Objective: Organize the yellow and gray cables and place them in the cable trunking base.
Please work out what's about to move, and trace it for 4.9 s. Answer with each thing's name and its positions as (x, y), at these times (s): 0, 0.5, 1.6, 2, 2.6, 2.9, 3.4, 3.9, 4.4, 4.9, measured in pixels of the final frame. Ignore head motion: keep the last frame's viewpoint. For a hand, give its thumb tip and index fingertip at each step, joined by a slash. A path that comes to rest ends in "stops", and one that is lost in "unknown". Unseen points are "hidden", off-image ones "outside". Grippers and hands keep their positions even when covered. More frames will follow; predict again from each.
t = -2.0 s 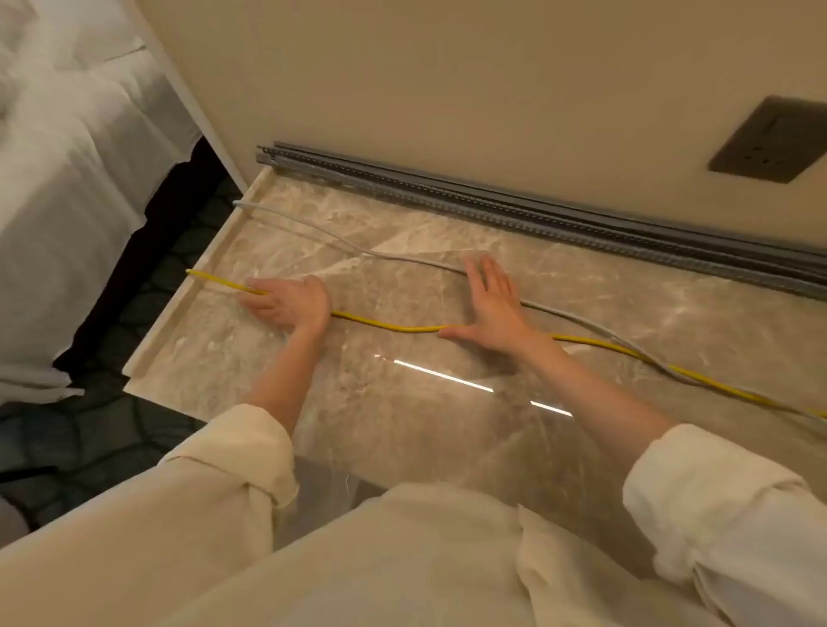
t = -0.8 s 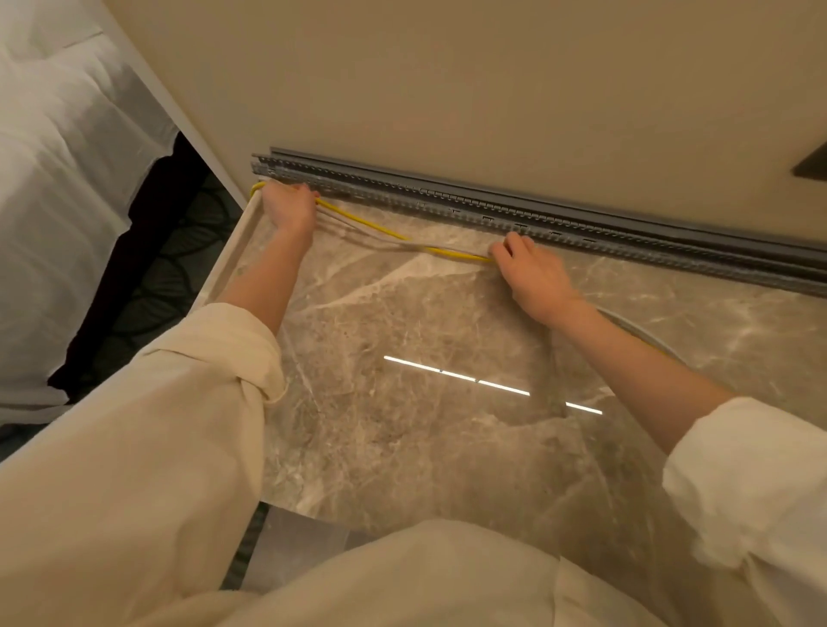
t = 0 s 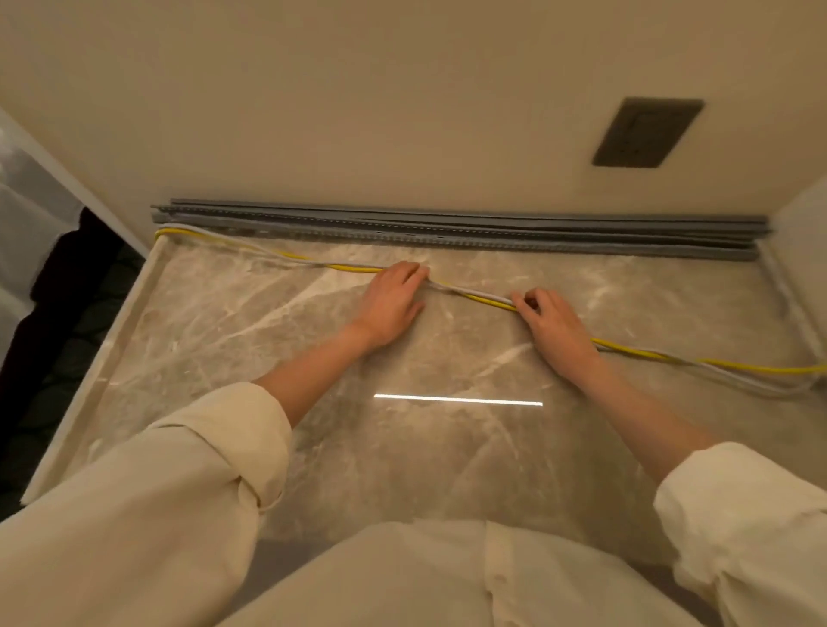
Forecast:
yellow cable: (485, 301) (568, 333) (602, 198) (583, 234) (579, 242) (594, 245) (565, 243) (564, 245) (575, 244) (576, 245)
gray cable: (478, 293) (566, 328) (583, 200) (567, 236) (608, 244) (617, 244) (549, 247) (549, 247) (556, 245) (557, 246)
left hand: (419, 302)/(423, 266) (541, 319)/(545, 308) (561, 192)/(556, 189) (550, 227)/(549, 221) (563, 242)/(566, 241) (581, 250)/(579, 238) (634, 256)/(656, 235) (638, 251)/(656, 236) (657, 247)/(655, 237) (651, 251)/(652, 240)
right hand: (531, 321)/(517, 290) (605, 352)/(604, 332) (697, 208)/(683, 197) (674, 237)/(666, 230) (668, 245)/(656, 235) (674, 255)/(656, 234) (741, 269)/(745, 243) (741, 256)/(738, 246) (761, 257)/(746, 245) (747, 281)/(740, 258)

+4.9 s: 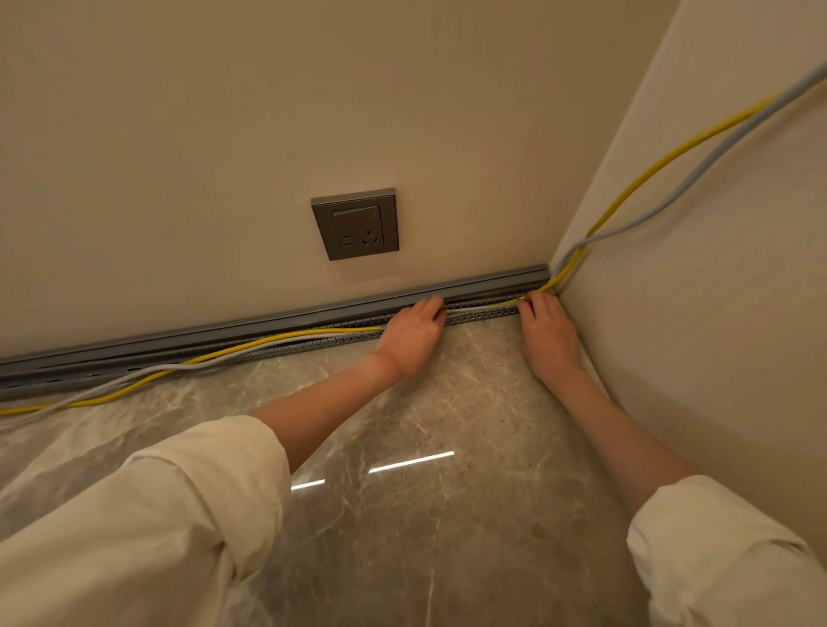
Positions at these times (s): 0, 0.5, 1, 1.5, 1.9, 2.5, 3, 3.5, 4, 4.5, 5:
yellow cable: (362, 330) (361, 329) (353, 337) (256, 349) (230, 354) (142, 385) (126, 381) (123, 377) (120, 371) (126, 367) (203, 352)
gray cable: (342, 335) (348, 336) (403, 327) (241, 359) (232, 360) (125, 384) (115, 374) (108, 369) (104, 360) (113, 358) (127, 365)
left hand: (432, 324)/(437, 309) (426, 340)/(442, 301) (328, 379)/(341, 336) (164, 440)/(173, 391) (49, 440)/(55, 402) (12, 429)/(9, 410) outside outside outside outside outside
right hand: (539, 332)/(528, 308) (525, 323)/(524, 297) (469, 359)/(462, 316) (313, 400)/(280, 362) (210, 404)/(157, 364) (180, 392)/(165, 367) (182, 387)/(169, 370) (162, 377)/(167, 365) (154, 372)/(164, 360) (151, 360)/(165, 356) (189, 390)/(168, 357)

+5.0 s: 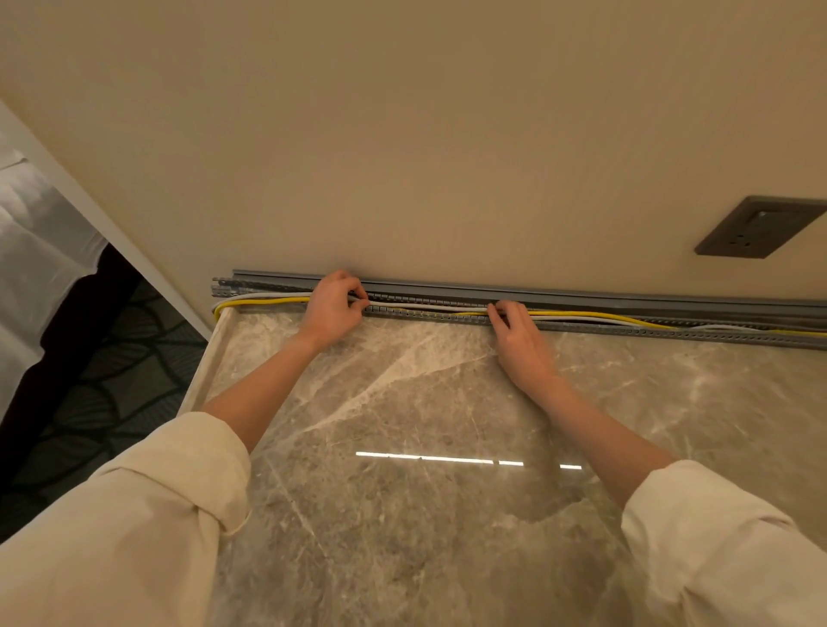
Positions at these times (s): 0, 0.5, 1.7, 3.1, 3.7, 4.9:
yellow cable: (543, 313) (562, 319) (528, 316) (520, 312) (525, 311) (527, 316)
gray cable: (465, 309) (477, 312) (476, 311) (476, 311) (481, 311) (484, 311)
left hand: (363, 303)/(363, 303) (372, 313)/(367, 311) (254, 295)/(254, 284) (201, 275)/(203, 274) (205, 285)/(211, 283) (259, 311)/(262, 294)
right hand: (511, 343)/(500, 310) (513, 347)/(505, 312) (361, 316)/(342, 291) (357, 305)/(334, 283) (351, 301)/(331, 283) (414, 335)/(390, 303)

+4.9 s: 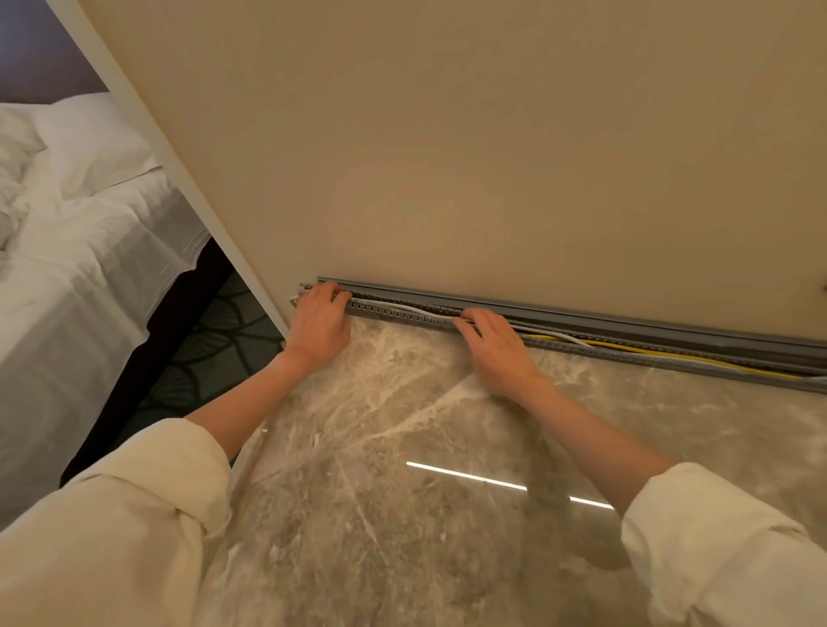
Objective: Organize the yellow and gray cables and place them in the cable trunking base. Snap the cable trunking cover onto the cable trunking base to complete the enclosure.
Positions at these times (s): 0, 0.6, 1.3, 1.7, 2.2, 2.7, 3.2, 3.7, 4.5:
yellow cable: (614, 346) (667, 364) (701, 367) (799, 379) stops
gray cable: (562, 336) (562, 338) (641, 355) (595, 345) stops
gray trunking cover: (614, 327) (614, 327) (614, 327) (608, 324) (613, 329) (599, 331) (587, 322) (568, 325) (614, 345)
left hand: (340, 318)/(343, 301) (444, 338)/(453, 318) (609, 363)/(615, 330) (724, 365)/(720, 332) (757, 355)/(739, 345) (714, 349)/(712, 337) (733, 349)/(712, 344) (684, 352)/(673, 338) outside
right hand: (485, 353)/(464, 320) (577, 378)/(578, 340) (805, 427)/(816, 369) outside outside outside outside outside outside

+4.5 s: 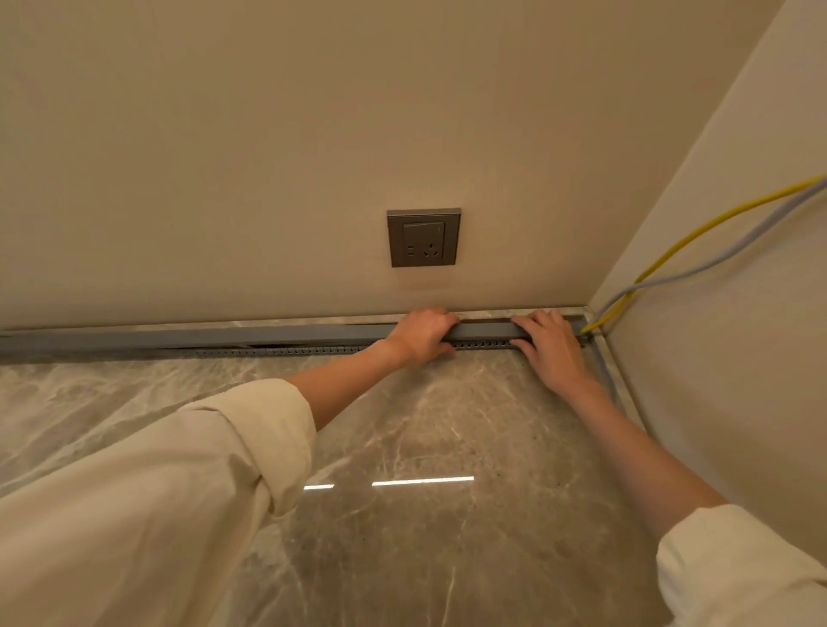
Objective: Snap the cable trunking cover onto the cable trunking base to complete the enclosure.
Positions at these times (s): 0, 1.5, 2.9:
gray trunking cover: (310, 336) (337, 330) (342, 324)
slotted gray trunking base: (310, 352) (321, 344) (326, 338)
left hand: (452, 348)/(452, 324) (467, 330)/(458, 321) (485, 318)/(482, 314)
right hand: (514, 338)/(516, 317) (612, 293)/(581, 297) (624, 323)/(602, 308)

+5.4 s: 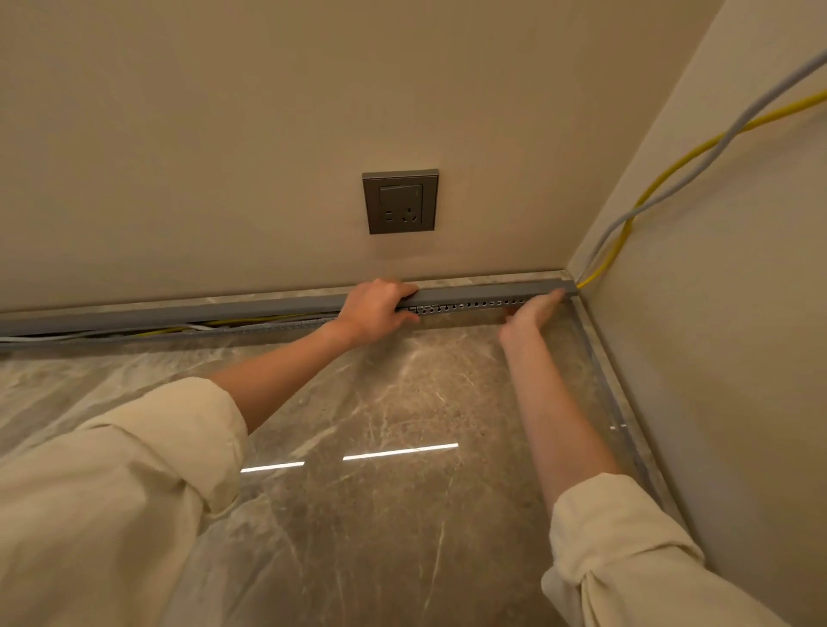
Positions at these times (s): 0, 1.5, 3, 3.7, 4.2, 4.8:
gray trunking cover: (297, 305) (241, 332) (165, 337) (166, 342) (179, 340) (163, 341)
slotted gray trunking base: (297, 324) (230, 349) (164, 355) (165, 361) (177, 358) (161, 360)
left hand: (419, 315)/(413, 297) (132, 354)/(122, 321) (6, 355)/(13, 325) outside outside outside
right hand: (552, 290)/(532, 295) (226, 351)/(247, 310) (59, 346)/(76, 328) (49, 357)/(68, 331) outside/(10, 335) outside

